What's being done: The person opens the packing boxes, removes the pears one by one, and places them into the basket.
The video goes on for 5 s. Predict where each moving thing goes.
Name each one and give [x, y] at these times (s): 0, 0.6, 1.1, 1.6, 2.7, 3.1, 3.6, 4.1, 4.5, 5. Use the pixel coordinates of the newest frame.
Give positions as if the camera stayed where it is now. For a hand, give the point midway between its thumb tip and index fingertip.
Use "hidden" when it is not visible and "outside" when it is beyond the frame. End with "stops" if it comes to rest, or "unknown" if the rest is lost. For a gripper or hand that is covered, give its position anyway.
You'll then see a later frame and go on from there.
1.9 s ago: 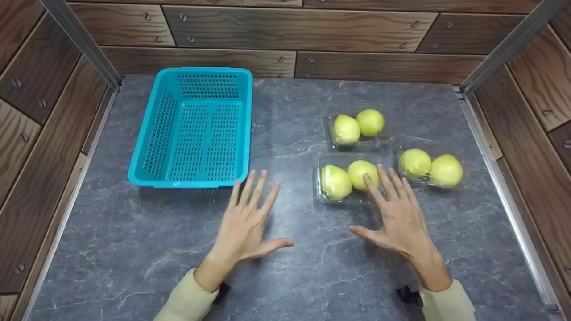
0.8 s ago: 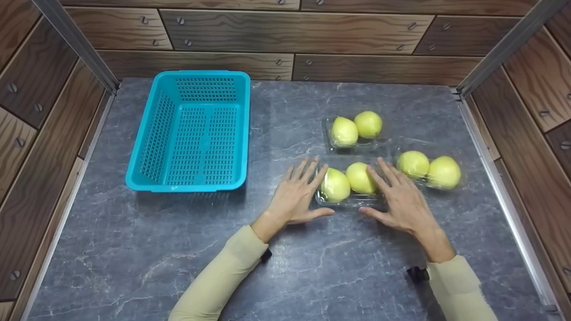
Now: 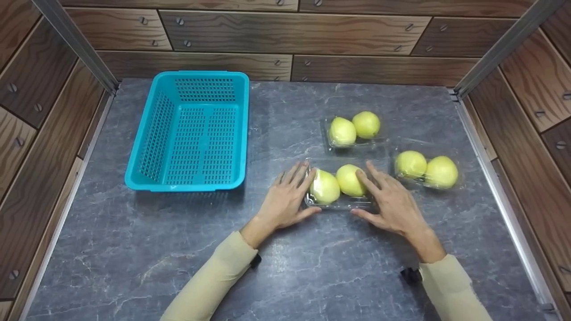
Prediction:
clear plastic clamshell box: [339, 186] [321, 190] [311, 191] [304, 191] [302, 192] [303, 192] [302, 192] [302, 193] [299, 191] [297, 191]
yellow-green pear: [324, 188] [306, 193] [294, 192] [288, 190] [286, 190] [287, 190] [286, 190] [286, 189] [284, 186] [281, 183]
yellow-green pear: [352, 180] [334, 184] [323, 189] [318, 191] [317, 192] [318, 192] [318, 192] [317, 193] [314, 193] [311, 193]
left hand: [324, 192] [307, 197] [299, 197] [294, 194] [279, 206] [282, 211] [288, 213] stops
right hand: [361, 195] [346, 200] [337, 205] [331, 210] [345, 205] [348, 202] [347, 202] [345, 205] [341, 208] [336, 212]

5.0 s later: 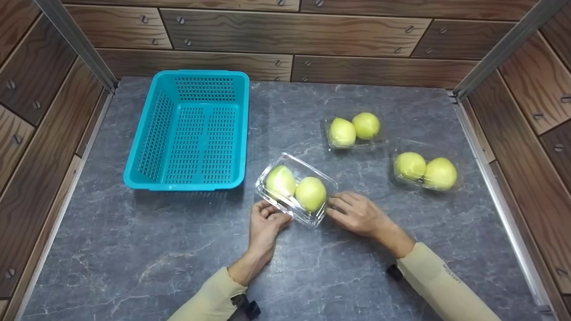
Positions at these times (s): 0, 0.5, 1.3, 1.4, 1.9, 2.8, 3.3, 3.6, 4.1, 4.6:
left hand: [290, 212] [291, 211] [290, 209] [290, 209] [290, 209] [292, 209] [291, 211] [292, 213] [284, 208] [270, 193]

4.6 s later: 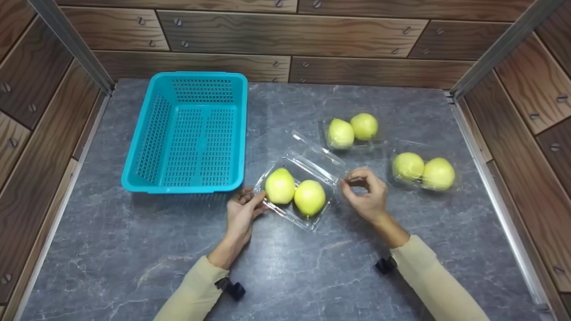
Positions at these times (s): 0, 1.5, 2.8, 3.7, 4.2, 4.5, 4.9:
yellow-green pear: [279, 186] [278, 197] [275, 205] stops
left hand: [269, 194] [270, 208] [269, 220] stops
right hand: [352, 185] [347, 166] [334, 162] [333, 179] [334, 194] [333, 199] [332, 199]

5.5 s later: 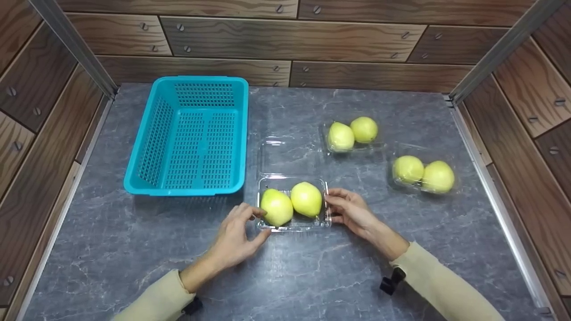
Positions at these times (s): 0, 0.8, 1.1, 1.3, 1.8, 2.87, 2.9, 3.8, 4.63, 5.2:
left hand: [277, 225] [292, 209] [294, 213] [294, 213] [295, 213] [295, 210] [295, 210] [296, 210] [298, 209] [302, 203]

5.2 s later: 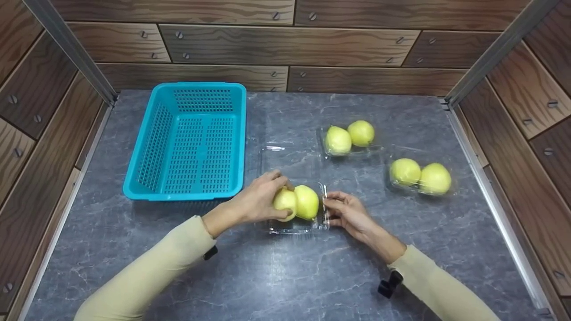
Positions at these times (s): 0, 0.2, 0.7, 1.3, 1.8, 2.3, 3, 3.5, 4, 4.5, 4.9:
yellow-green pear: [282, 204] [284, 199] [260, 179] [213, 167] [187, 171] [177, 178] [177, 179] [213, 146] stops
yellow-green pear: [305, 202] [305, 202] [305, 202] [305, 202] [305, 202] [305, 202] [305, 202] [305, 202] [305, 202] [305, 202] [280, 215]
left hand: [300, 206] [300, 201] [277, 181] [232, 169] [205, 171] [196, 176] [198, 176] [211, 166] [249, 169] [289, 196] [298, 214]

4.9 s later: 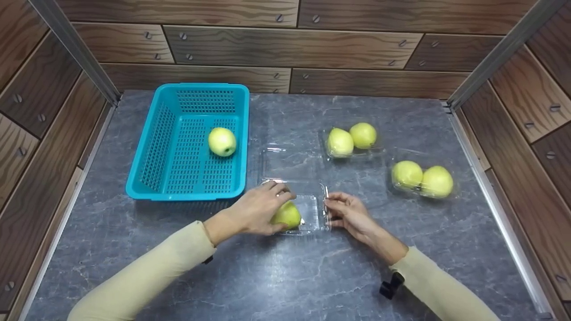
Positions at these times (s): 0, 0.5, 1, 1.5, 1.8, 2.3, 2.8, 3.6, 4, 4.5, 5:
yellow-green pear: [285, 215] [286, 215] [287, 212] [286, 211] [285, 209] [282, 202] [262, 184] [218, 167] [214, 171] [219, 174] [221, 174]
left hand: [300, 215] [301, 219] [300, 218] [300, 218] [299, 216] [296, 209] [279, 193] [237, 174] [232, 177] [236, 178] [239, 178]

